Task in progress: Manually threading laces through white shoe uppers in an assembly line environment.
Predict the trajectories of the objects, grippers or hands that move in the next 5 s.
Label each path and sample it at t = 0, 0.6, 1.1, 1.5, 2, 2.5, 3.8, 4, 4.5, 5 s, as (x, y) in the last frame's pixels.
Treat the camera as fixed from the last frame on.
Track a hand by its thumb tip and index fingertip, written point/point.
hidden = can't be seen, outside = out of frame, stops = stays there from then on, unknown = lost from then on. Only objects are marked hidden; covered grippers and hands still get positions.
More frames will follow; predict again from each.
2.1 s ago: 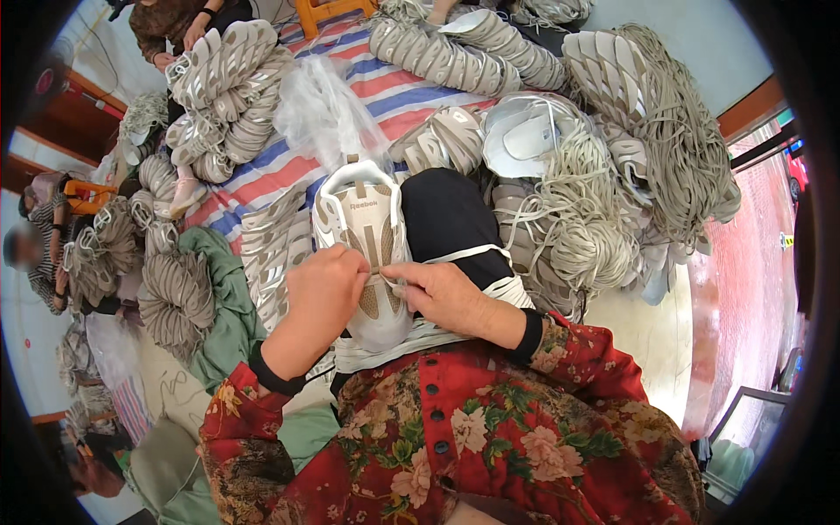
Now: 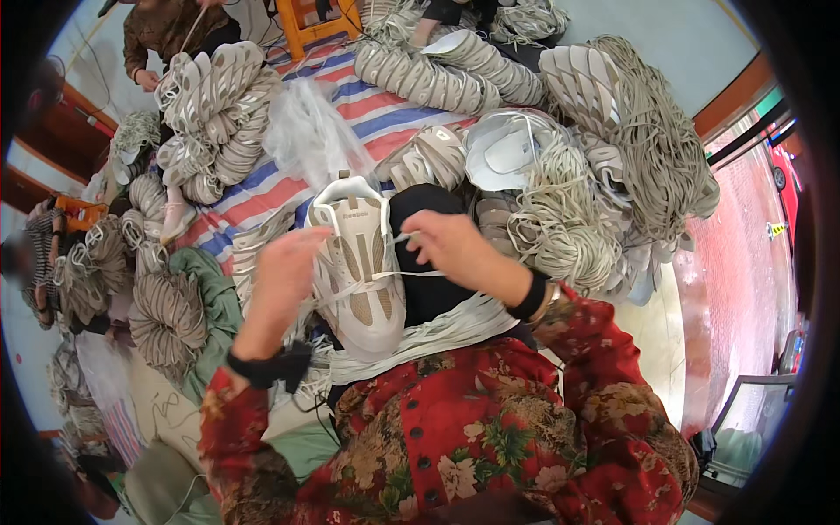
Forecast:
flat off-white shoelace: (373, 280) (388, 277) (391, 276) (393, 278) (395, 279) (393, 276) (384, 281) (389, 288) (386, 275) (386, 275)
left hand: (303, 247)/(315, 240) (377, 279)/(378, 274) (377, 280)/(379, 272) (383, 278)/(384, 273) (382, 278)/(383, 274) (383, 277)/(380, 272) (381, 282)/(379, 268) (359, 241)/(368, 246) (375, 275)/(372, 275) (376, 279)/(375, 281)
right hand: (420, 238)/(413, 228) (405, 282)/(406, 278) (412, 287)/(402, 270) (405, 290)/(410, 293) (408, 295)/(415, 306) (403, 284)/(408, 292) (395, 281)/(398, 284) (392, 284)/(391, 261) (399, 292)/(403, 277) (398, 282)/(401, 278)

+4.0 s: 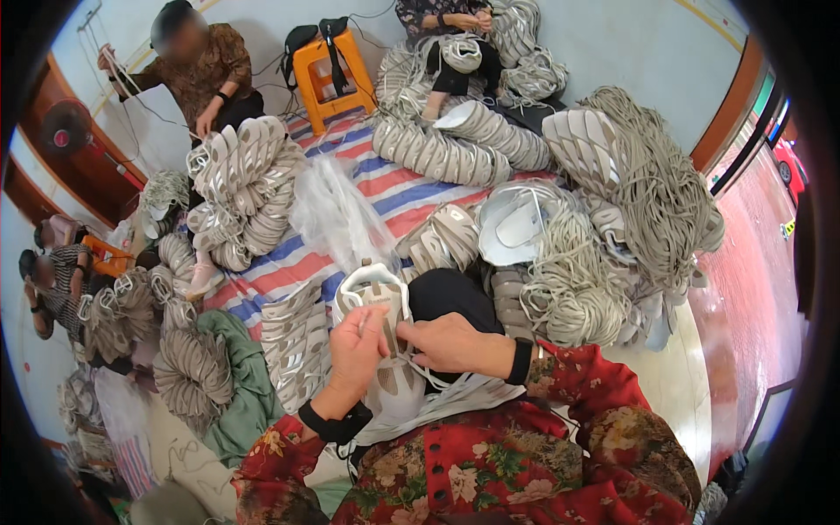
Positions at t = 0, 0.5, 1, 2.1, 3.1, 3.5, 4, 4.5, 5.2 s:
flat off-white shoelace: (411, 361) (408, 350) (408, 350) (425, 346) (416, 362) (408, 343) (388, 357) (428, 369) (400, 354)
left hand: (384, 321)/(392, 325) (399, 350)/(395, 349) (399, 353)/(398, 355) (358, 350)/(358, 332) (386, 366)/(384, 374) (387, 358)/(381, 362) (383, 361)/(365, 339) (391, 367)/(385, 355) (373, 301)/(389, 302)
right hand: (413, 358)/(412, 338) (420, 364)/(424, 351) (419, 355)/(422, 352) (653, 188)/(652, 191) (391, 334)/(386, 342) (398, 353)/(387, 351) (393, 361)/(394, 356) (400, 352)/(397, 348) (371, 269)/(375, 267)

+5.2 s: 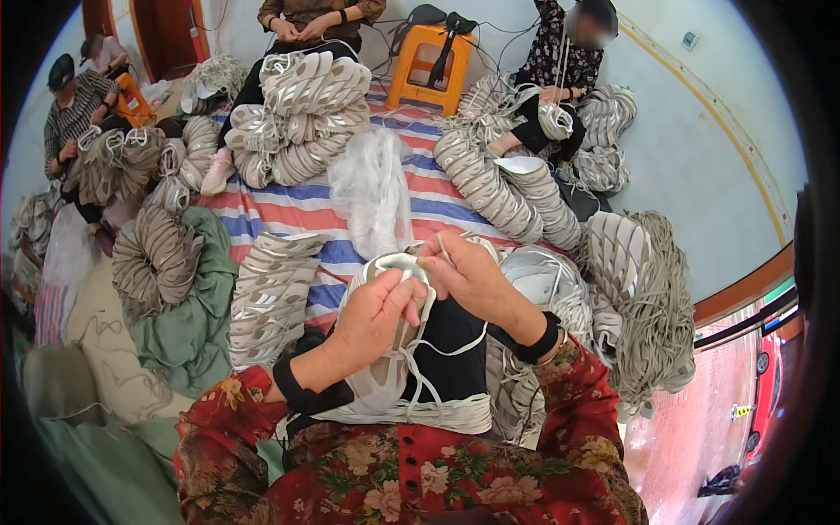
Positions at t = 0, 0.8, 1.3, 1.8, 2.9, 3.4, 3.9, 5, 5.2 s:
flat off-white shoelace: (411, 350) (410, 347) (446, 334) (482, 319) (390, 348) (395, 347) (404, 344) (404, 326) (399, 349)
left hand: (413, 291)/(422, 298) (410, 322)/(401, 296) (370, 349)/(390, 312) (459, 333)/(464, 350) (336, 360)/(345, 351) (348, 368)/(353, 356) (372, 354)/(377, 339) (383, 362)/(387, 357) (383, 365)/(384, 353)
right hand: (427, 261)/(428, 260) (441, 241)/(415, 252) unknown

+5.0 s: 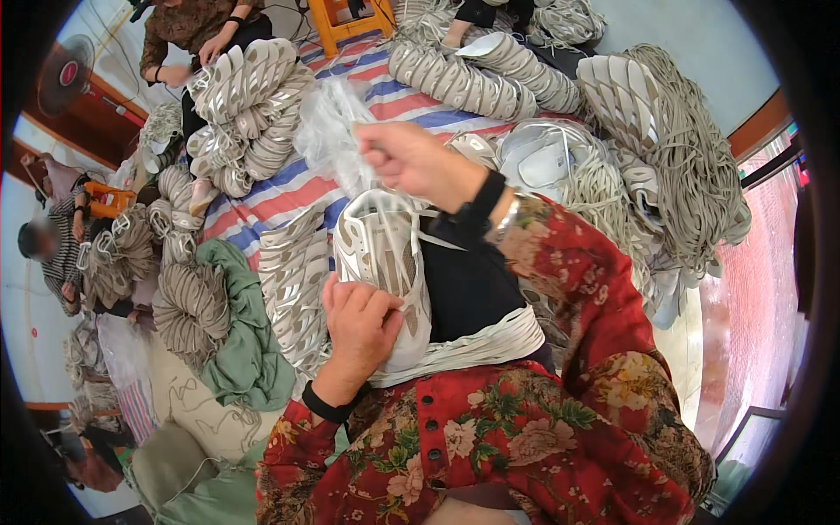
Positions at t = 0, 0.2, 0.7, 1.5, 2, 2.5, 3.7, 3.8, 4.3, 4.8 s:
flat off-white shoelace: (398, 269) (399, 296) (393, 295) (416, 259) (388, 286) (391, 290) (401, 288) (396, 289) stops
left hand: (398, 312)/(396, 307) (400, 315)/(392, 304) (397, 316)/(368, 288) (407, 286)/(409, 281) (159, 289)/(157, 293) (178, 300)/(185, 295) (356, 295)/(355, 296) (360, 299)/(358, 299) (356, 296)/(365, 306) (364, 292)/(365, 304)
right hand: (351, 130)/(367, 148) (312, 144)/(327, 160) (335, 86)/(356, 100) (419, 19)/(565, 67) (683, 154)/(675, 168) (470, 253)/(452, 236) (691, 220)/(691, 201) (588, 222)/(582, 209) (431, 282)/(435, 280) (425, 287)/(429, 283)

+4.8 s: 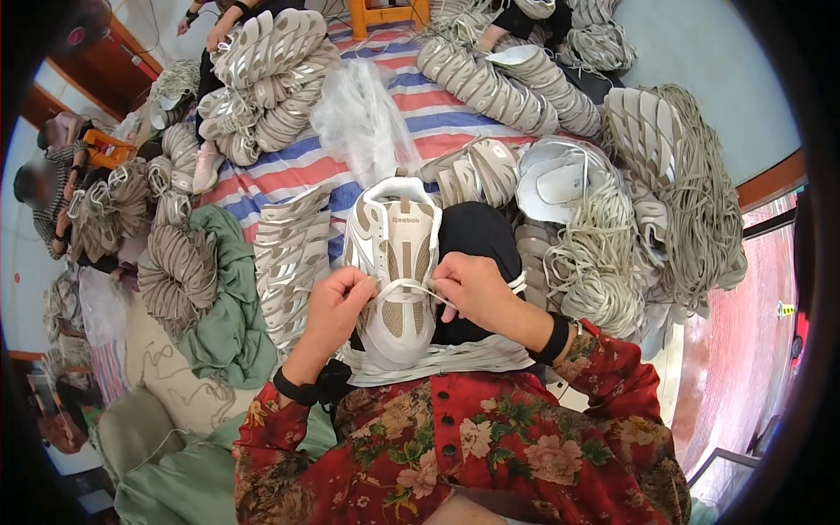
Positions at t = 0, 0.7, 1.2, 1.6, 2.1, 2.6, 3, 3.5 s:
left hand: (372, 281)/(371, 294) (375, 280)/(384, 267) (393, 268)/(380, 268) (387, 247)/(388, 252) (403, 247)/(408, 228) (179, 226)/(185, 217) (353, 276)/(355, 254) (307, 270)/(312, 275)
right hand: (436, 285)/(441, 282) (440, 282)/(430, 276) (425, 278)/(427, 268) (408, 250)/(402, 244) (483, 185)/(476, 235) (709, 191)/(708, 195) (521, 239)/(509, 249) (493, 363)/(499, 360)

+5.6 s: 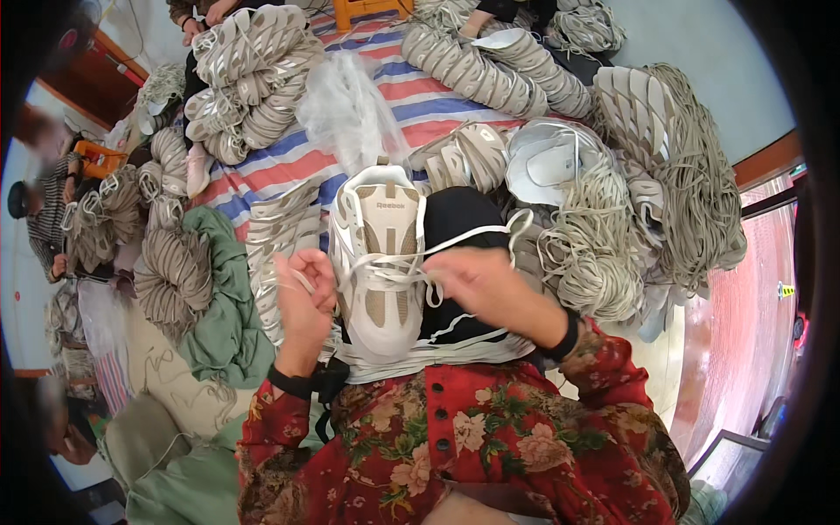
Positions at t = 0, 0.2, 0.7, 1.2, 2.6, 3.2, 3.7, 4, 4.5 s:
left hand: (291, 253)/(318, 268) (321, 260)/(324, 269) (286, 231)/(290, 221) (200, 210)/(217, 212) (366, 279)/(373, 269) (282, 255)/(289, 257) (367, 252)/(357, 249) (332, 260)/(344, 291) (201, 309)/(203, 310)
right hand: (466, 249)/(457, 248) (419, 285)/(415, 276) (449, 279)/(449, 269) (428, 277)/(420, 272) (445, 255)/(445, 240) (599, 246)/(600, 267) (741, 255)/(737, 245) (728, 273)/(732, 262) (447, 259)/(446, 256)

